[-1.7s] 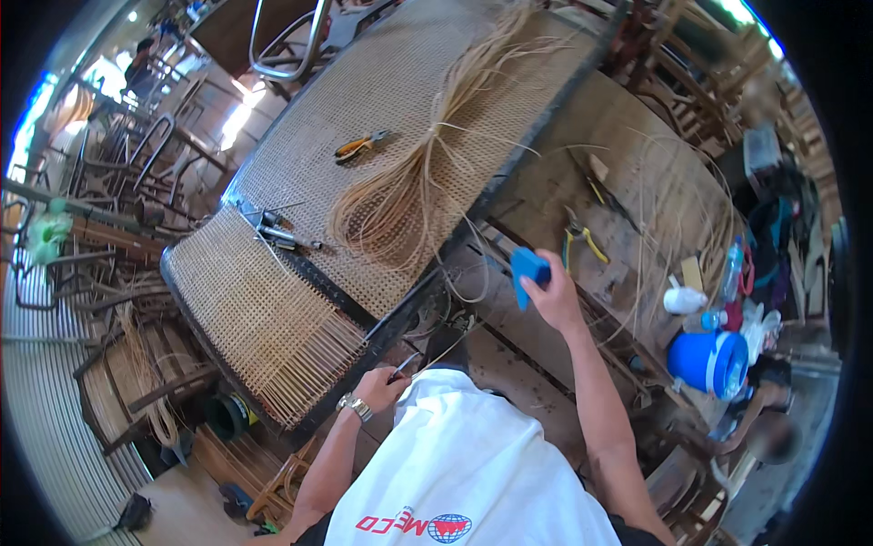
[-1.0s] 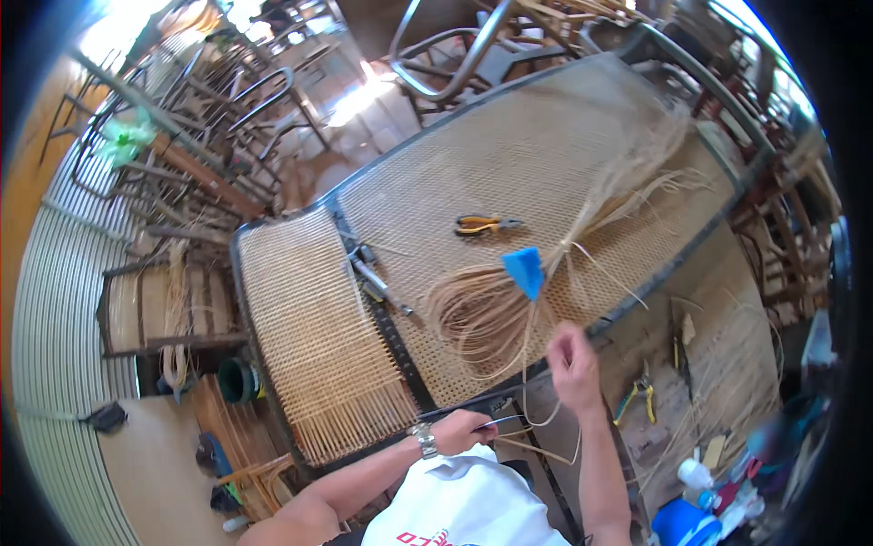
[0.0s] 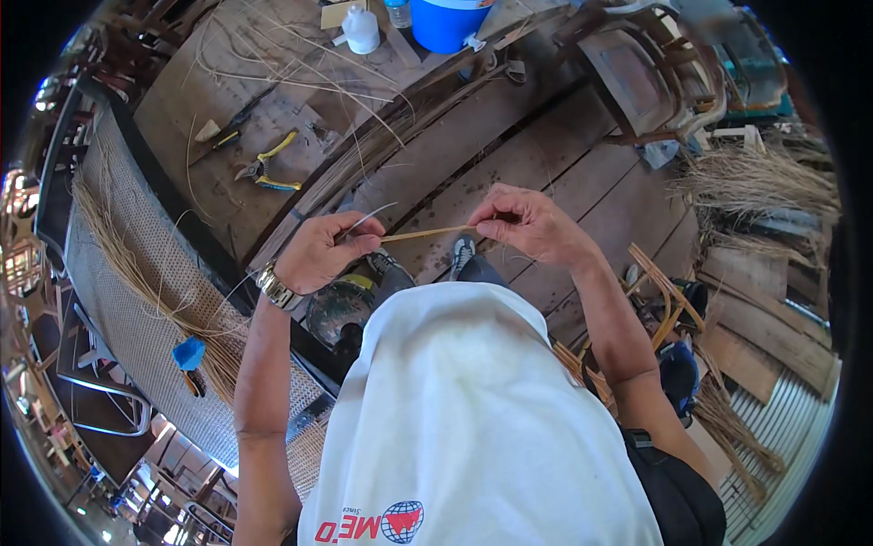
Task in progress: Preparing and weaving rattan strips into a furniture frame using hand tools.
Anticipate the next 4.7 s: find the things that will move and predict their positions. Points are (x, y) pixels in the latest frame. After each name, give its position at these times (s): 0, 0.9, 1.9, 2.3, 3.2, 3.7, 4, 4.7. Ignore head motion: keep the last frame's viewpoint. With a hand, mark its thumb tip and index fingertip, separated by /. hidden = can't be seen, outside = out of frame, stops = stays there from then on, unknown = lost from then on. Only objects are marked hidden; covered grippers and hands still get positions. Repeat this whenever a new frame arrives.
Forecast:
steel knife: (360, 222) (236, 308) (242, 315) (243, 315) (215, 326) (215, 296) (227, 253) (486, 201)
long rattan strip: (426, 233) (370, 242) (362, 255) (365, 246) (399, 249) (446, 233) (491, 258) (508, 202)
left hand: (376, 243)/(373, 240) (257, 310)/(255, 318) (262, 319)/(263, 327) (264, 314)/(265, 324) (230, 318)/(225, 330) (224, 297)/(220, 306) (250, 262)/(240, 272) (505, 216)/(495, 222)
right hand: (483, 229)/(478, 227) (517, 168)/(517, 165) (510, 166)/(521, 174) (525, 154)/(532, 162) (559, 203)/(560, 201) (608, 205)/(608, 202) (647, 265)/(651, 265) (534, 212)/(526, 210)

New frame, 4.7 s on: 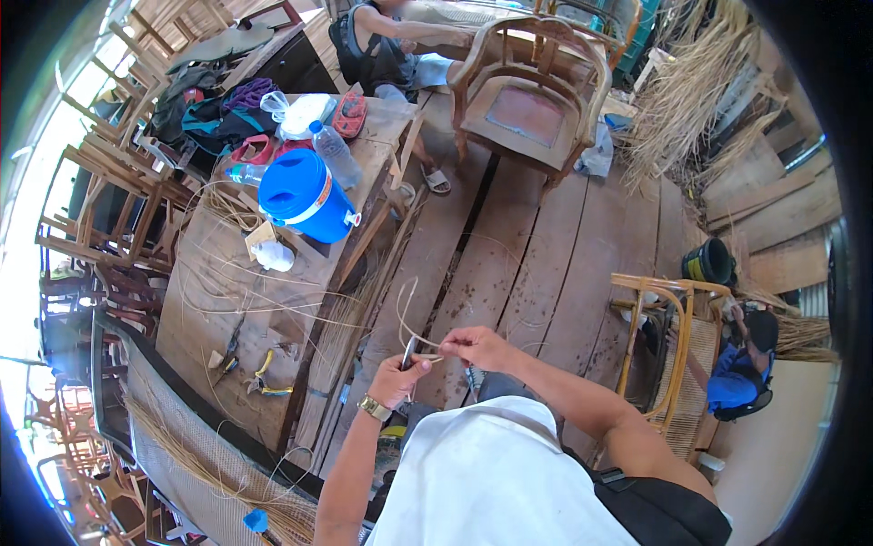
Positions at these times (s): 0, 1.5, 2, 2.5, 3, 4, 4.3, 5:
steel knife: (408, 358) hidden hidden hidden hidden (256, 372) (216, 431) (219, 379)
long rattan strip: (427, 348) (193, 347) (250, 350) (287, 351) (289, 327) (307, 356) (231, 399) (230, 352)
left hand: (427, 362)/(425, 368) (122, 373)/(126, 369) (99, 344)/(104, 335) (281, 351)/(289, 349) (284, 325)/(289, 325) (269, 365)/(273, 366) (214, 412)/(217, 414) (217, 362)/(221, 363)
right hand: (451, 345)/(447, 345) (461, 347)/(472, 341) (125, 267)/(131, 270) (289, 359)/(296, 360) (349, 340)/(352, 340) (347, 346)/(352, 349) (291, 384)/(282, 351) (282, 382)/(274, 363)

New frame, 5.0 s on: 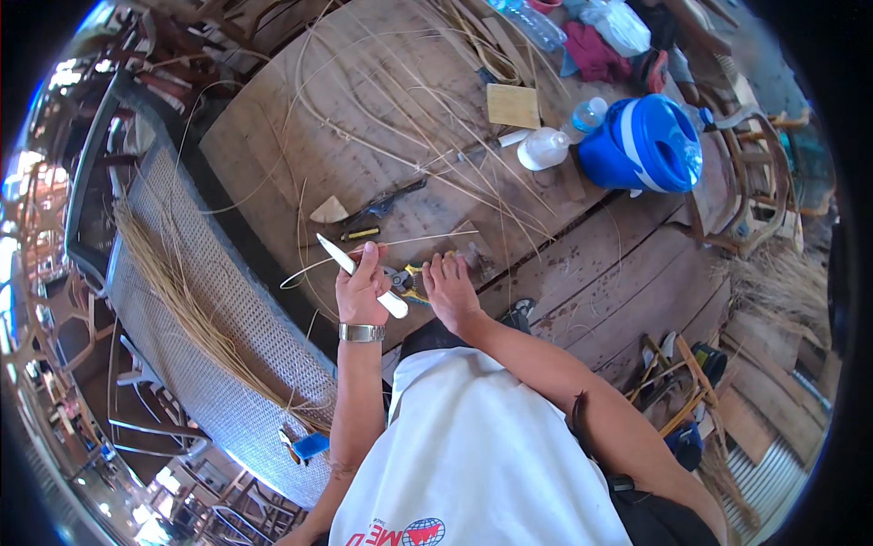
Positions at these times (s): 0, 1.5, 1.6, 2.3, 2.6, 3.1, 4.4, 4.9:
steel knife: (360, 274) (537, 283) (541, 285) (533, 305) (481, 293) (447, 277) (313, 248) (121, 124)
long rattan strip: (402, 242) (581, 267) (582, 271) (566, 289) (517, 273) (478, 257) (412, 277) (345, 205)
yellow-handled pruning shears: (412, 281) (609, 353) (612, 357) (597, 360) (578, 346) (543, 332) (425, 267) (425, 267)
left hand: (367, 246)/(371, 249) (564, 258)/(563, 262) (567, 263)/(564, 266) (555, 282)/(551, 287) (506, 270)/(503, 273) (462, 254)/(463, 258) (322, 227)/(326, 230) (130, 95)/(138, 85)
right hand: (429, 292)/(428, 264) (581, 367)/(589, 324) (582, 369)/(590, 326) (570, 362)/(566, 333) (550, 361)/(545, 334) (515, 348)/(509, 321) (500, 323)/(496, 314) (514, 305)/(510, 304)

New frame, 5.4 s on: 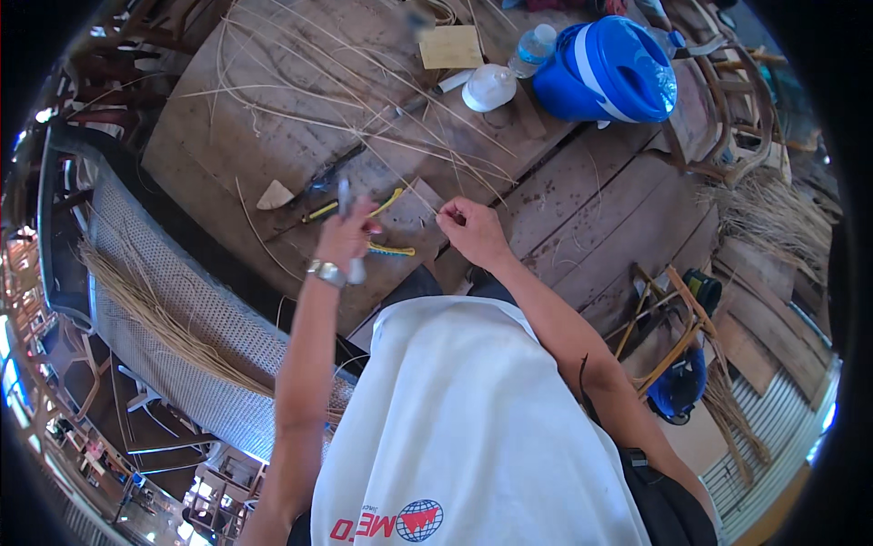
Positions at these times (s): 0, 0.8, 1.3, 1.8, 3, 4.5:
steel knife: (349, 229) (382, 172) (375, 171) (392, 177) (409, 215) (416, 204)
long rattan strip: (413, 190) (427, 201) (424, 203) (429, 203) (434, 210) (456, 230)
left hand: (359, 198)/(369, 209) (406, 175)/(396, 180) (399, 173)/(396, 180) (407, 176)/(398, 180) (406, 221)/(401, 221) (413, 212)/(410, 207)
right hand: (441, 217)/(444, 216) (456, 233)/(458, 227) (453, 236)/(455, 231) (453, 234)/(456, 233) (452, 232)/(456, 226) (476, 256)/(480, 243)

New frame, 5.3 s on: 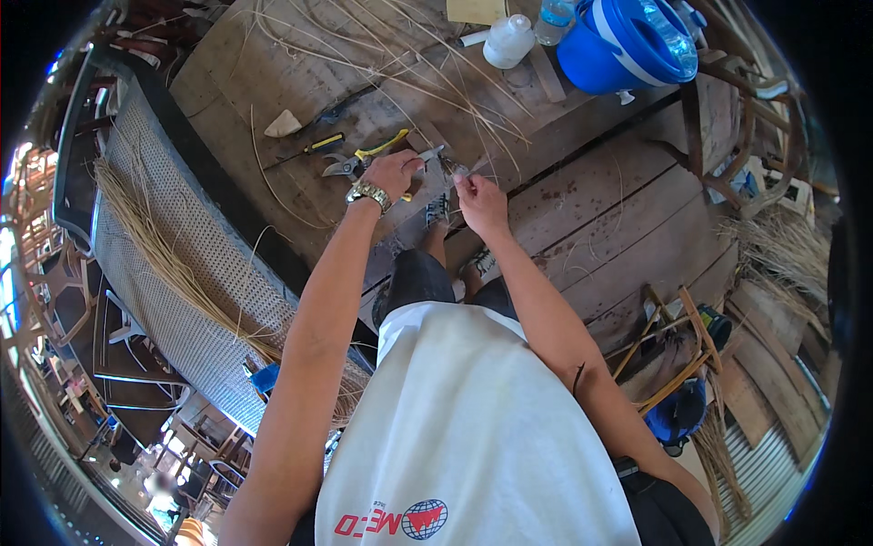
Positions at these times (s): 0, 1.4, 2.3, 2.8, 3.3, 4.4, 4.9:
long rattan strip: (445, 162) (460, 179) (449, 168) (463, 184) stops
right hand: (456, 179)/(467, 189) (489, 229)/(497, 225) (458, 177)/(468, 188) (481, 212)/(491, 220) (484, 205)/(494, 213) (510, 239)/(516, 223) (482, 210)/(495, 216)

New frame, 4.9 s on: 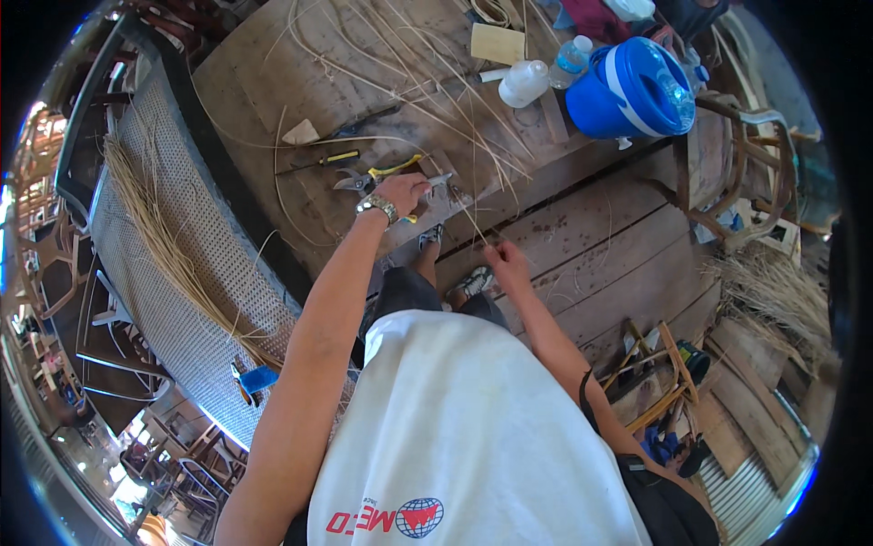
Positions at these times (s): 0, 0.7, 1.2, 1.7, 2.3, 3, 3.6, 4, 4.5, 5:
steel knife: (430, 185) (427, 185) (424, 187) (446, 182) (441, 186) (443, 188) (454, 191) (453, 190) (439, 185) (436, 182)
long rattan strip: (467, 216) (451, 199) (443, 200) (464, 199) (459, 201) (475, 208) (475, 208) (475, 208) (459, 201) (472, 221)
right hand: (485, 242)/(495, 249) (448, 220)/(467, 212) (446, 208)/(451, 220) (468, 204)/(475, 214) (467, 213)/(475, 222) (495, 198)/(505, 181) (324, 37)/(328, 37) unknown

